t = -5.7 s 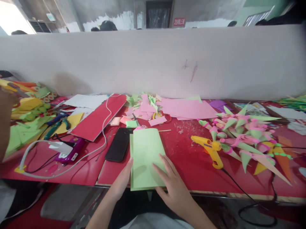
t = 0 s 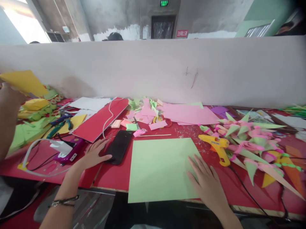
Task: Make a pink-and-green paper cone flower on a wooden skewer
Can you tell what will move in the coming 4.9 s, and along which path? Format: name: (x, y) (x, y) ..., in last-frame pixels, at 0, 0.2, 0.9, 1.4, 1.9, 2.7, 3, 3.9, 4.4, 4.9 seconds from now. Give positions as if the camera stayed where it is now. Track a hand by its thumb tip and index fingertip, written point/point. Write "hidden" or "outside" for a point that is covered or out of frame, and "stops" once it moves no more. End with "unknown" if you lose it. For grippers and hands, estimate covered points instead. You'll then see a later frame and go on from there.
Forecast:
black pen with translucent cap: (136, 122) (136, 122) (136, 122) hidden hidden (143, 119) (173, 153) (246, 171) (208, 164) (173, 141)
left hand: (111, 155)/(110, 141) (113, 155)/(111, 141) (121, 151)/(118, 139) (136, 120)/(137, 119) (142, 118)/(141, 117) (145, 119)/(144, 111) (164, 160)/(164, 160) (144, 187)/(135, 193) (139, 191)/(148, 191) (137, 173)/(140, 173)
right hand: (190, 172)/(189, 159) (190, 172)/(189, 159) (189, 171)/(189, 159) (189, 171)/(188, 158) (189, 172)/(188, 158) (186, 166)/(187, 153) (168, 146)/(161, 145) (210, 166)/(208, 182) (190, 150)/(184, 155) (164, 137)/(162, 140)

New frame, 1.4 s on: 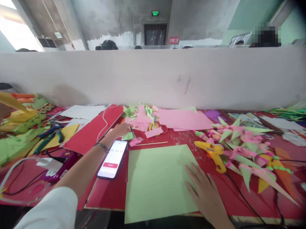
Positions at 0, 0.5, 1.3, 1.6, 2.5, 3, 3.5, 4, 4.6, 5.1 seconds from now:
black pen with translucent cap: hidden hidden (138, 129) (169, 165) (241, 187) (204, 176) (170, 152) (158, 151) (158, 152) (154, 164)
left hand: (131, 129)/(133, 128) (138, 127)/(136, 125) (140, 129)/(139, 121) (161, 174)/(161, 174) (141, 205)/(131, 214) (136, 210)/(146, 209) (134, 189)/(136, 189) (132, 192)/(136, 190) (133, 191)/(136, 190) (153, 183)/(153, 186)
right hand: (187, 182)/(185, 167) (187, 182)/(185, 167) (183, 177)/(183, 163) (164, 160)/(157, 158) (206, 183)/(206, 199) (186, 162)/(180, 167) (160, 149)/(158, 151) (148, 148)/(148, 150) (148, 147)/(148, 150) (152, 155)/(152, 158)

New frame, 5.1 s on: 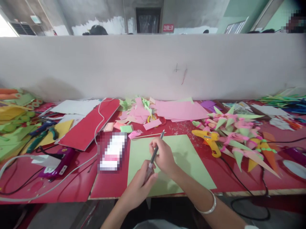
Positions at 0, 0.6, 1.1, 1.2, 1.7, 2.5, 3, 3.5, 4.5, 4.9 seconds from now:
black pen with translucent cap: (155, 153) (161, 155) (165, 155) (164, 156) (159, 160) (166, 140) (160, 141) (159, 141) (158, 143) (159, 153)
left hand: (155, 171)/(155, 173) (158, 167)/(161, 173) (161, 163)/(164, 173) (160, 162)/(163, 172) (156, 163)/(162, 170) (128, 177)/(139, 171) (128, 177)/(139, 171) (130, 176)/(140, 172) stops
right hand: (152, 146)/(153, 148) (155, 148)/(159, 153) (158, 149)/(163, 152) (157, 150)/(163, 153) (154, 151)/(158, 157) (156, 134)/(151, 140) (149, 137)/(148, 140) (150, 136)/(151, 141) (147, 140)/(148, 144) (148, 155)/(151, 163)

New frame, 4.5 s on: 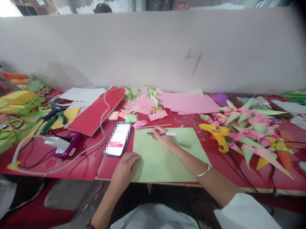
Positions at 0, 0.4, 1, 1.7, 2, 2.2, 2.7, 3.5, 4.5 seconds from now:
light green paper sheet: (167, 155) (167, 155) (167, 155) (167, 155) (169, 156) (169, 158) (170, 163) (170, 163) (164, 156)
black pen with translucent cap: (162, 134) (163, 143) (168, 150) (173, 151) (189, 144) (199, 155) (168, 154) (184, 152) (183, 158)
left hand: (133, 162)/(141, 160) (133, 161)/(141, 160) (133, 162)/(141, 160) (133, 161)/(140, 160) (137, 164)/(142, 153) (146, 174)/(145, 158) (144, 171)/(142, 151) (144, 171)/(141, 152) (118, 138)/(120, 131)
right hand: (152, 130)/(152, 134) (152, 144)/(154, 152) (158, 151)/(164, 161) (163, 152)/(173, 162) (177, 143)/(173, 148) (183, 148)/(178, 147) (157, 151)/(156, 152) (176, 145)/(173, 144) (176, 160)/(176, 153)

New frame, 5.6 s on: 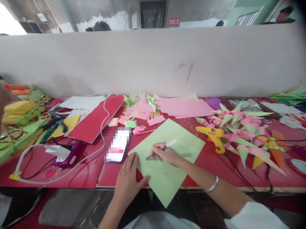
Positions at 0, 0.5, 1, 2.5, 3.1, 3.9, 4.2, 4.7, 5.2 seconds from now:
light green paper sheet: (167, 156) (167, 156) (167, 156) (167, 156) (167, 156) (167, 156) (167, 156) (170, 158) (176, 162)
black pen with translucent cap: (161, 149) (172, 143) (166, 140) (161, 149) (162, 149) (165, 152) (175, 148) (186, 168) (188, 153)
left hand: (146, 175)/(138, 155) (146, 174)/(138, 154) (146, 175)/(138, 155) (148, 176)/(137, 155) (148, 176)/(138, 154) (148, 176)/(138, 155) (149, 176)/(138, 156) (150, 178)/(144, 163) (149, 180)/(150, 159)
right hand: (152, 148)/(151, 156) (161, 139)/(159, 144) (157, 137)/(155, 141) (151, 148)/(152, 157) (153, 148)/(155, 159) (156, 150)/(166, 162) (165, 147)/(160, 151) (177, 169)/(177, 162) (175, 153)/(171, 161)

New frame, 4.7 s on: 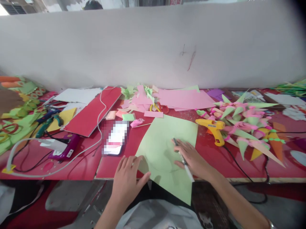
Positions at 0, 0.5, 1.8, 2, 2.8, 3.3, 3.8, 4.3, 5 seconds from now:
light green paper sheet: (168, 151) (174, 155) (174, 155) (174, 155) (174, 155) (174, 155) (177, 148) (204, 143) (157, 152)
black pen with translucent cap: (184, 160) (187, 146) (171, 143) (176, 142) (172, 146) (192, 143) (184, 185) (269, 181) (204, 170)
left hand: (147, 170)/(142, 156) (147, 172)/(148, 152) (148, 174)/(148, 152) (148, 174)/(148, 152) (147, 174)/(147, 152) (145, 173)/(147, 152) (139, 162)/(141, 151) (132, 160)/(140, 157) (133, 155)/(133, 155)
right hand: (175, 161)/(175, 155) (173, 146)/(169, 154) (159, 142)/(161, 146) (163, 141)/(163, 146) (160, 144)/(160, 147) (180, 136)/(177, 137) (185, 175)/(174, 174) (238, 165)/(234, 173) (194, 175)/(184, 156)

